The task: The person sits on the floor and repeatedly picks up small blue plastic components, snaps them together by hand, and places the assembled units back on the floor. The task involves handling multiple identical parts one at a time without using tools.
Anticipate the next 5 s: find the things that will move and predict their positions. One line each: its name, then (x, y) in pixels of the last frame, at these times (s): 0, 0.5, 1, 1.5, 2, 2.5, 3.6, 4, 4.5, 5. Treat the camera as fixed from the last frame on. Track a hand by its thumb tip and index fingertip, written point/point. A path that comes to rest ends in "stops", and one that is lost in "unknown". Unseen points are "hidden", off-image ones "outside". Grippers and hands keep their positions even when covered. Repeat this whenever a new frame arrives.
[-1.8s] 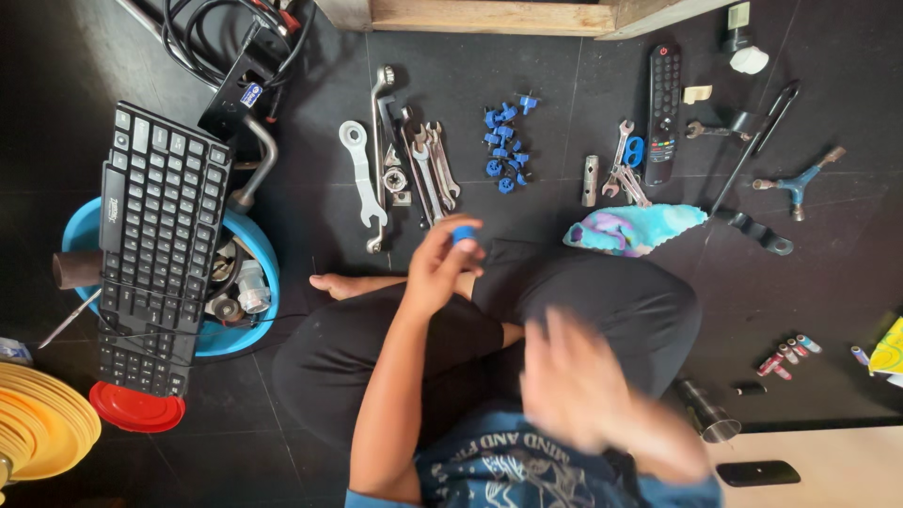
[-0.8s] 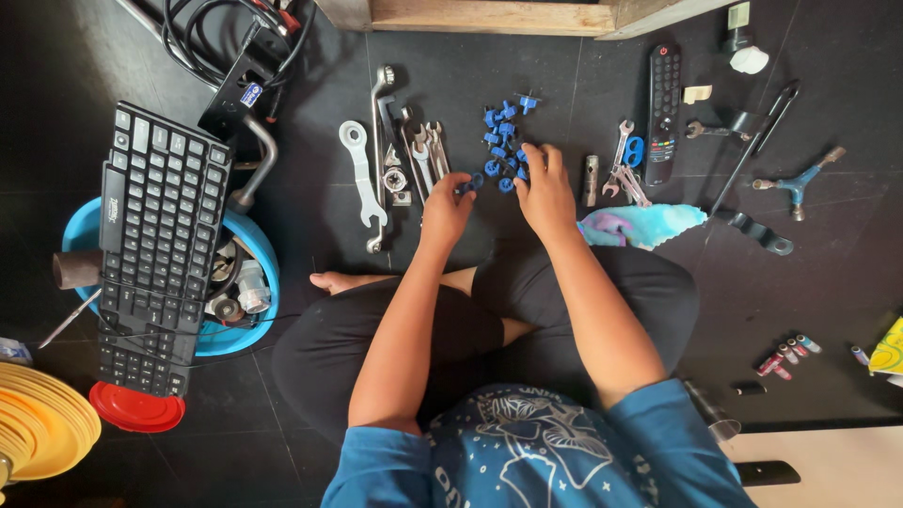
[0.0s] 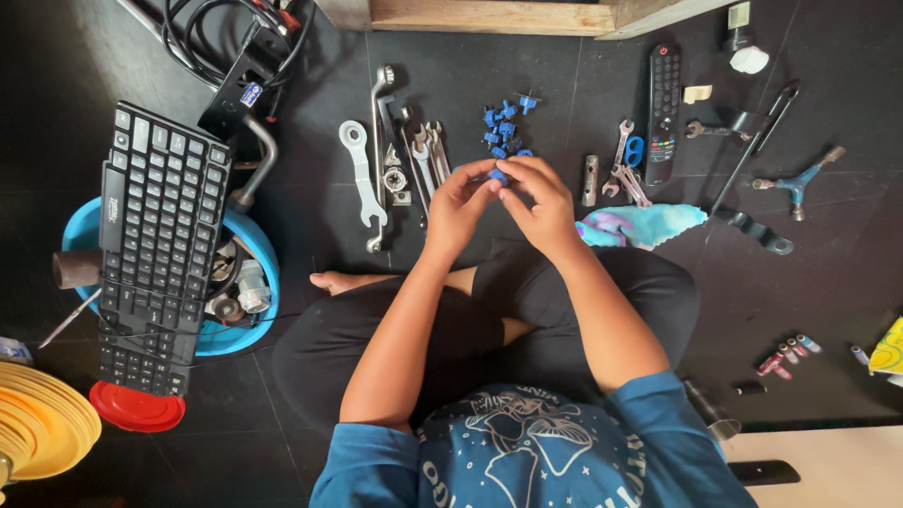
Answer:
left hand: (493, 184)/(493, 163) (482, 177)/(484, 172) (491, 182)/(490, 169) (489, 182)/(494, 175) (491, 186)/(496, 170) (498, 196)/(503, 187) (498, 189)/(493, 174) (503, 198)/(499, 171) (504, 201)/(505, 181) (503, 197)/(509, 185)
right hand: (501, 191)/(502, 163) (492, 205)/(495, 168) (494, 200)/(499, 165) (489, 204)/(498, 166) (495, 203)/(498, 166) (503, 213)/(504, 179) (504, 203)/(502, 176) (509, 200)/(506, 168) (514, 203)/(505, 170) (511, 208)/(509, 174)

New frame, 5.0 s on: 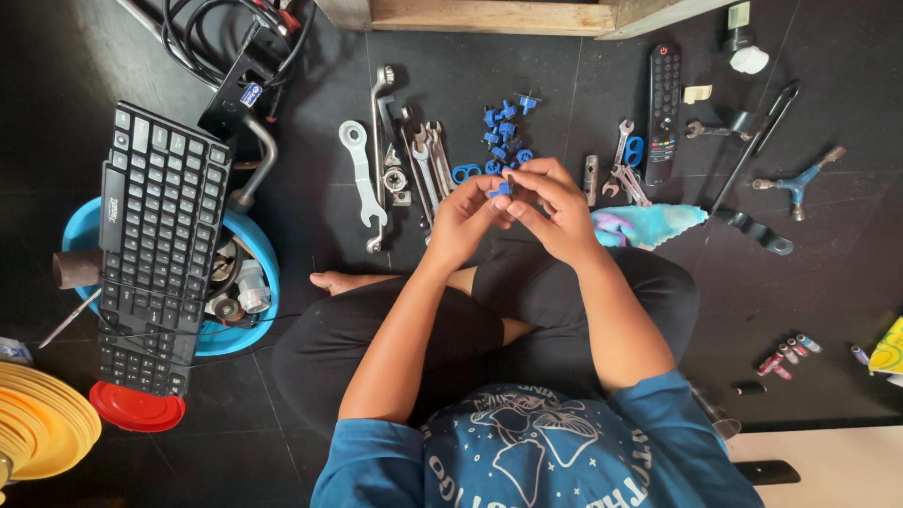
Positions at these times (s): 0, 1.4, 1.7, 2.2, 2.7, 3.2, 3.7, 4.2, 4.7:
left hand: (504, 197)/(510, 185) (497, 191)/(497, 186) (488, 186)/(493, 190) (496, 187)/(497, 191) (486, 183)/(492, 202) (496, 188)/(496, 183) (500, 192)/(500, 173) stops
right hand: (511, 208)/(509, 175) (510, 199)/(507, 178) (506, 206)/(503, 188) (505, 201)/(501, 176) (508, 207)/(503, 202) (512, 197)/(510, 175) stops

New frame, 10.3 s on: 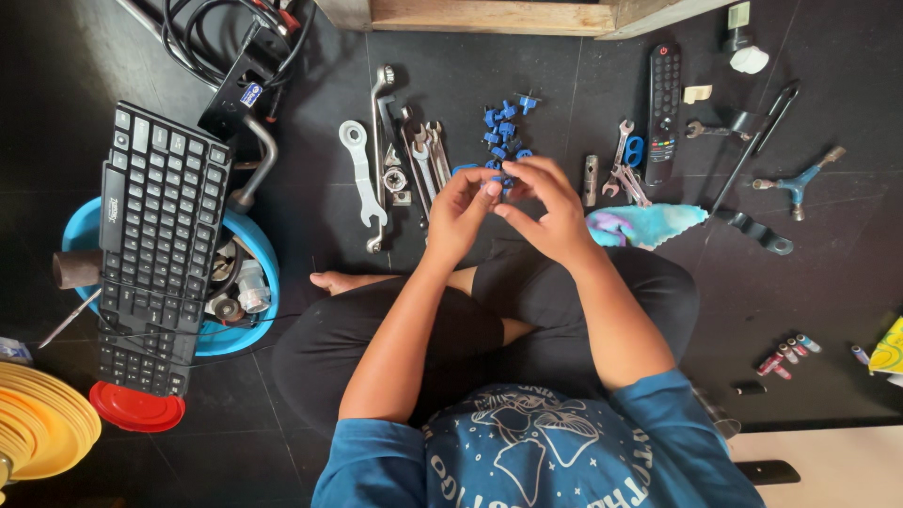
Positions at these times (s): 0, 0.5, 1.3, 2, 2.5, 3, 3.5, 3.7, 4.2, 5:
left hand: (495, 187)/(498, 174) (496, 190)/(502, 178) (497, 191)/(501, 177) (488, 182)/(503, 188) (481, 181)/(483, 202) (479, 183)/(487, 203) (477, 184)/(476, 208) (471, 181)/(484, 201) (475, 181)/(486, 199) (476, 182)/(480, 203)
right hand: (502, 208)/(506, 167) (502, 209)/(503, 174) (500, 206)/(509, 174) (492, 219)/(499, 186) (489, 226)/(495, 191) (488, 228)/(493, 198) (489, 231)/(491, 195) (487, 232)/(489, 189) stops

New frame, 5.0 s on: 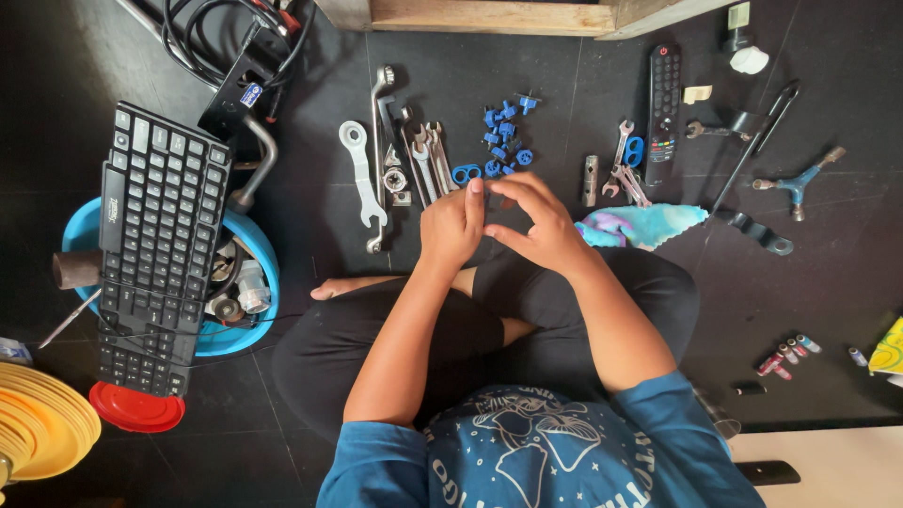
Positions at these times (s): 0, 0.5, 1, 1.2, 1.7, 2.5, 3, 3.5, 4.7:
left hand: (477, 183)/(481, 205) (476, 179)/(488, 206) (477, 178)/(489, 194) (477, 178)/(483, 203) (473, 184)/(478, 207) (485, 183)/(479, 192) (487, 184)/(493, 191) (480, 183)/(489, 198) (481, 180)/(488, 187)
right hand: (486, 231)/(490, 186) (487, 226)/(493, 194) (489, 224)/(492, 195) (486, 226)/(492, 195) (487, 227)/(492, 197) (494, 213)/(491, 179) (492, 213)/(489, 183) (488, 223)/(490, 186) (499, 206)/(495, 183)

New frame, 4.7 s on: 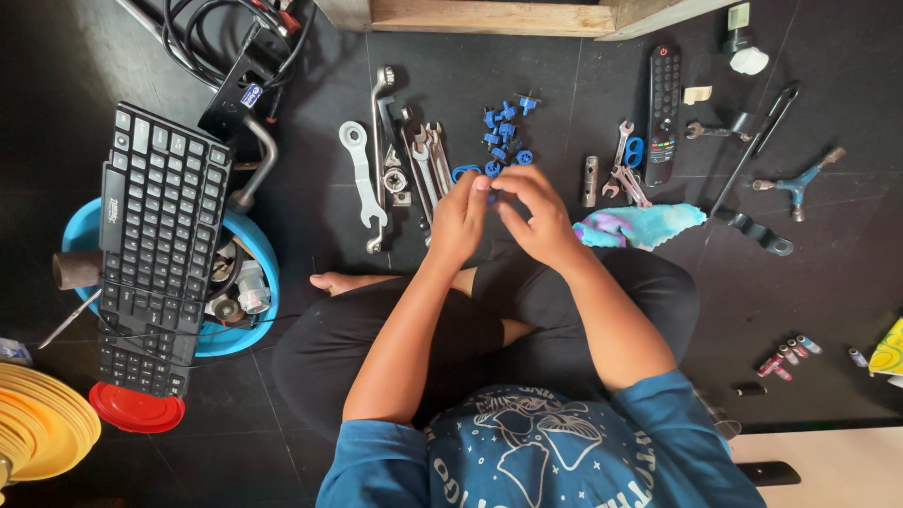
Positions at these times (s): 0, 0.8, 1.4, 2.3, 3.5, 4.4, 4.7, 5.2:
small blue plastic knob with stem: (492, 196) (498, 175) (560, 123) hidden (565, 103) stops
small blue plastic knob with stem: (528, 103) (528, 103) (528, 103) hidden (495, 177) stops
left hand: (482, 180)/(488, 187) (497, 189)/(493, 166) (476, 173)/(487, 159) (471, 168)/(483, 154) (500, 189)/(498, 164) (487, 185)/(497, 175) (497, 190)/(494, 164) (498, 187)/(495, 169)
right hand: (499, 206)/(495, 182) (505, 195)/(507, 158) (561, 131)/(566, 105) (530, 126)/(519, 97) (508, 187)/(505, 165) (503, 201)/(500, 169) (521, 180)/(509, 159) (511, 192)/(509, 184)

